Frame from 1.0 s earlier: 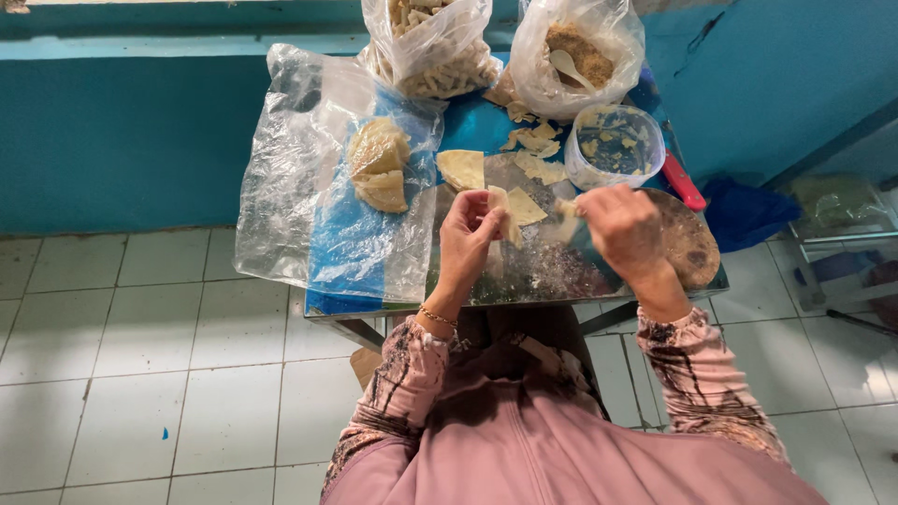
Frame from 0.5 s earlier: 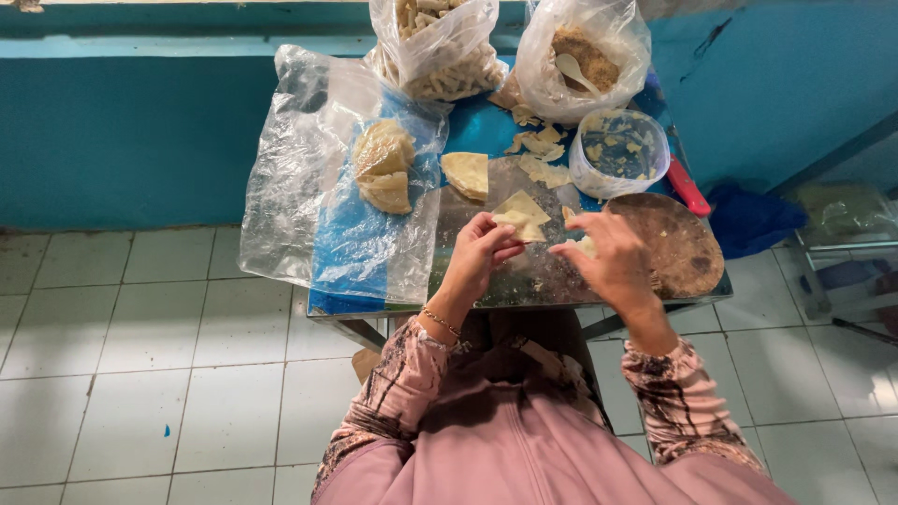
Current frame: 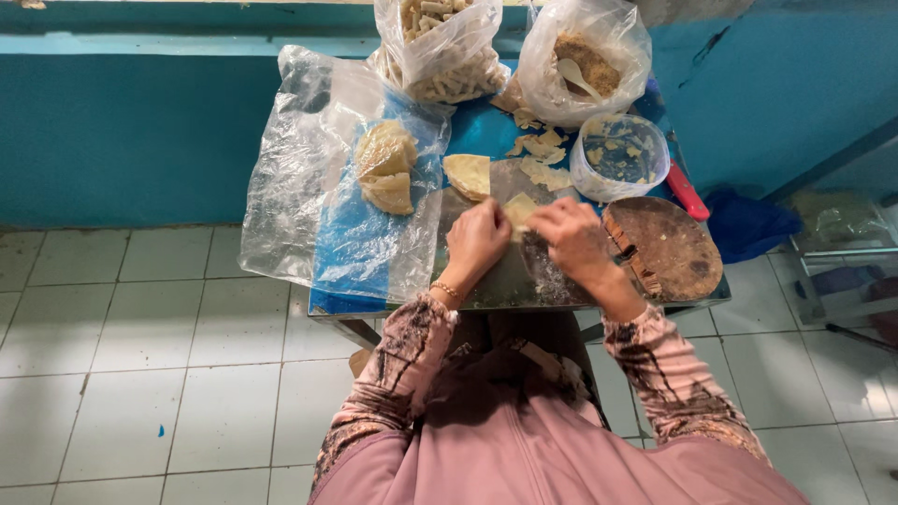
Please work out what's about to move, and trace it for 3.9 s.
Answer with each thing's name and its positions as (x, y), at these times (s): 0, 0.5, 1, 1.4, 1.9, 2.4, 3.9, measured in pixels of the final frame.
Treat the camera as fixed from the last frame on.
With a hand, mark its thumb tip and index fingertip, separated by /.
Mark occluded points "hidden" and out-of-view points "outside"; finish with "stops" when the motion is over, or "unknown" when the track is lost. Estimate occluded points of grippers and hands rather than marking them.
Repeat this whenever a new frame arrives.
left hand: (505, 215)/(498, 216) (508, 247)/(513, 237) (515, 251)/(521, 237) stops
right hand: (544, 226)/(530, 217) (549, 229)/(541, 220) (626, 160)/(599, 152) (640, 149)/(617, 140) (642, 144)/(642, 139) (609, 169)/(585, 163) (562, 218)/(530, 206)

